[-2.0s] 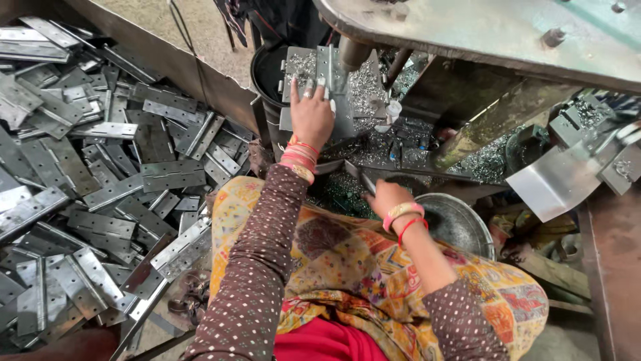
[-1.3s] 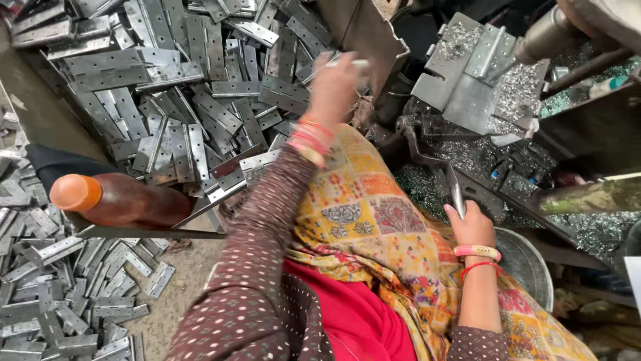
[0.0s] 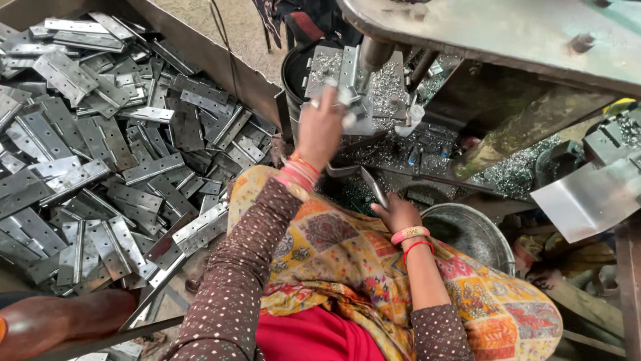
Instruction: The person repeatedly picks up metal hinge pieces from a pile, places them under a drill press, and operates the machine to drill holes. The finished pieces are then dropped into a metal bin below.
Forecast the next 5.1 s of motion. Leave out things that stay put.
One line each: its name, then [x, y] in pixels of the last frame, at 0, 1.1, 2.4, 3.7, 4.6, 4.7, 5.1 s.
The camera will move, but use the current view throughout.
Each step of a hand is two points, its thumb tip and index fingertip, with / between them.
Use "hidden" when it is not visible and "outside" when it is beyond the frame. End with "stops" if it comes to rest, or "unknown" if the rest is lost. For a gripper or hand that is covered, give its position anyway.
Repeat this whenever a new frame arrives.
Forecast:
steel hinge: [339, 98] [352, 108] [354, 95] [355, 107] [355, 81] [357, 83] [354, 69]
left hand: [335, 118]/[339, 104] [354, 135]/[347, 127] [351, 124]/[345, 121] [362, 143]/[351, 135] [354, 113]/[351, 116] [356, 117]/[350, 119] [352, 99]/[345, 101]

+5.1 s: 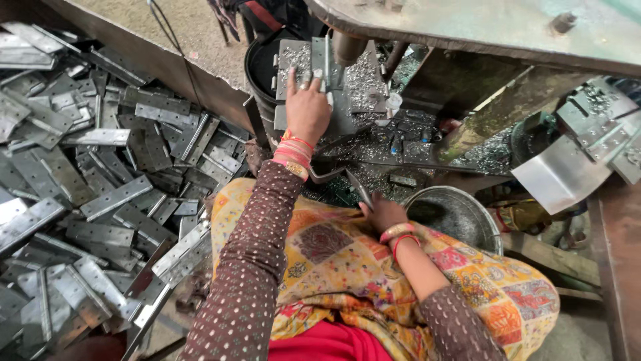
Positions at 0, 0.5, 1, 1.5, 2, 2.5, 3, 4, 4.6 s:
metal drill press lever: [360, 189] [365, 179] [362, 176] [364, 175] [359, 182] [361, 179] [360, 186] [364, 177] [370, 170]
steel hinge: [327, 64] [331, 83] [336, 102] [312, 99] [331, 104] [332, 106] [326, 90] [329, 71] [325, 61]
left hand: [329, 97]/[321, 99] [339, 122]/[332, 120] [334, 131]/[333, 121] [316, 120]/[298, 114] [337, 129]/[327, 124] [330, 130]/[326, 124] [330, 130]/[323, 119] [328, 105]/[324, 107] [250, 138]/[247, 128]
right hand: [362, 205]/[377, 202] [369, 186]/[384, 183] [370, 178]/[381, 182] [365, 188]/[381, 190] [361, 200]/[374, 204] [366, 199]/[380, 196] [364, 202]/[376, 198] [367, 197]/[382, 194] [369, 189]/[388, 183]

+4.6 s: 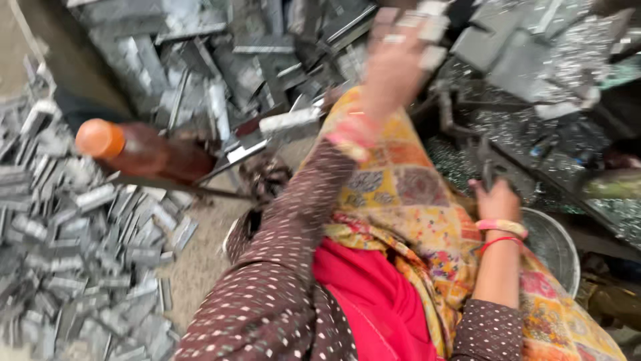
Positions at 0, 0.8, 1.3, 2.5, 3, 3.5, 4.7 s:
metal drill press lever: [486, 165] [481, 173] [475, 167] [478, 165] [471, 171] [464, 172] [477, 164]
steel hinge: [548, 15] [548, 15] [548, 15] outside hidden hidden hidden
steel hinge: [291, 122] [302, 104] [516, 58] [528, 52] [528, 61] [545, 28] [532, 66]
left hand: [410, 58]/[413, 46] [292, 103]/[291, 95] [510, 67]/[494, 39] [510, 79]/[495, 73] [504, 92]/[498, 76] [507, 80]/[496, 80] [499, 109]/[490, 101]
right hand: [472, 183]/[493, 189] [466, 184]/[486, 191] [463, 187]/[475, 193] [466, 183]/[481, 193] [460, 189]/[472, 198] [453, 190]/[463, 198] [468, 179]/[488, 189]

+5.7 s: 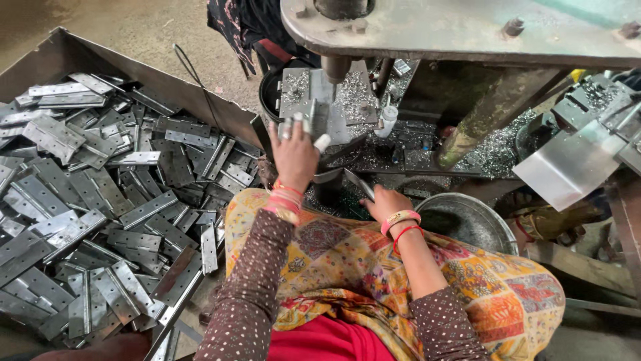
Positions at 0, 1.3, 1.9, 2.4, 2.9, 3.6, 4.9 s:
metal drill press lever: [360, 185] [369, 190] [367, 195] [370, 184] stops
steel hinge: [314, 117] [327, 98] [328, 90] [329, 88] [329, 92] [322, 82] [322, 82]
steel hinge: [209, 249] [209, 249] [209, 249] [209, 249] [209, 249] [209, 249] [254, 114]
left hand: [323, 136]/[305, 124] [330, 134]/[323, 129] [334, 120]/[330, 117] [329, 118]/[328, 120] [327, 119]/[326, 119] [289, 134]/[285, 123] [242, 154]/[236, 138]
right hand: [362, 200]/[379, 197] [371, 210]/[382, 208] [372, 210]/[384, 206] [375, 203]/[389, 202] stops

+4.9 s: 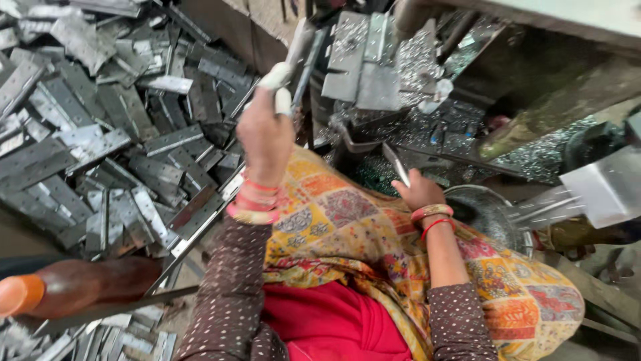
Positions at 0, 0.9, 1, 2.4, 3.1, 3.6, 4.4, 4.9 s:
steel hinge: [301, 57] [371, 75] [367, 71] [373, 79] [373, 70] [376, 64] [375, 62] [378, 50]
left hand: [281, 99]/[279, 81] [370, 104]/[363, 84] [372, 95]/[365, 79] [371, 110]/[364, 102] [371, 94]/[363, 91] [371, 95]/[365, 91] [373, 89]/[365, 81] [375, 86]/[370, 83]
right hand: [394, 181]/[410, 180] [388, 181]/[404, 182] [387, 181]/[404, 182] [389, 180]/[409, 181] [393, 180]/[409, 182] [390, 188]/[402, 190] [393, 183]/[408, 183] [391, 191]/[403, 190]

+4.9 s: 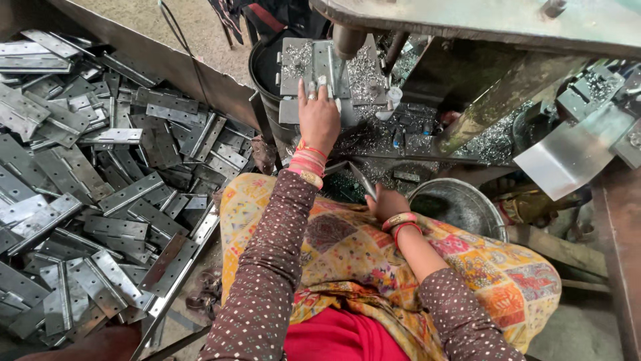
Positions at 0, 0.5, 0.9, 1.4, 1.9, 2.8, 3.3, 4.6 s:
steel hinge: [330, 70] [325, 55] [328, 62] [337, 116] [302, 101] [324, 88] [326, 79] [329, 70]
left hand: [333, 102]/[328, 101] [323, 86]/[319, 90] [330, 92]/[322, 96] [332, 134]/[330, 127] [318, 114]/[313, 106] [329, 110]/[321, 106] [332, 102]/[323, 102] [331, 102]/[327, 107]
right hand: [367, 198]/[378, 195] [366, 191]/[380, 187] [365, 189]/[379, 186] [364, 179]/[377, 169] [360, 181]/[372, 176] [366, 196]/[376, 193] [364, 192]/[377, 192] [370, 191]/[387, 191]

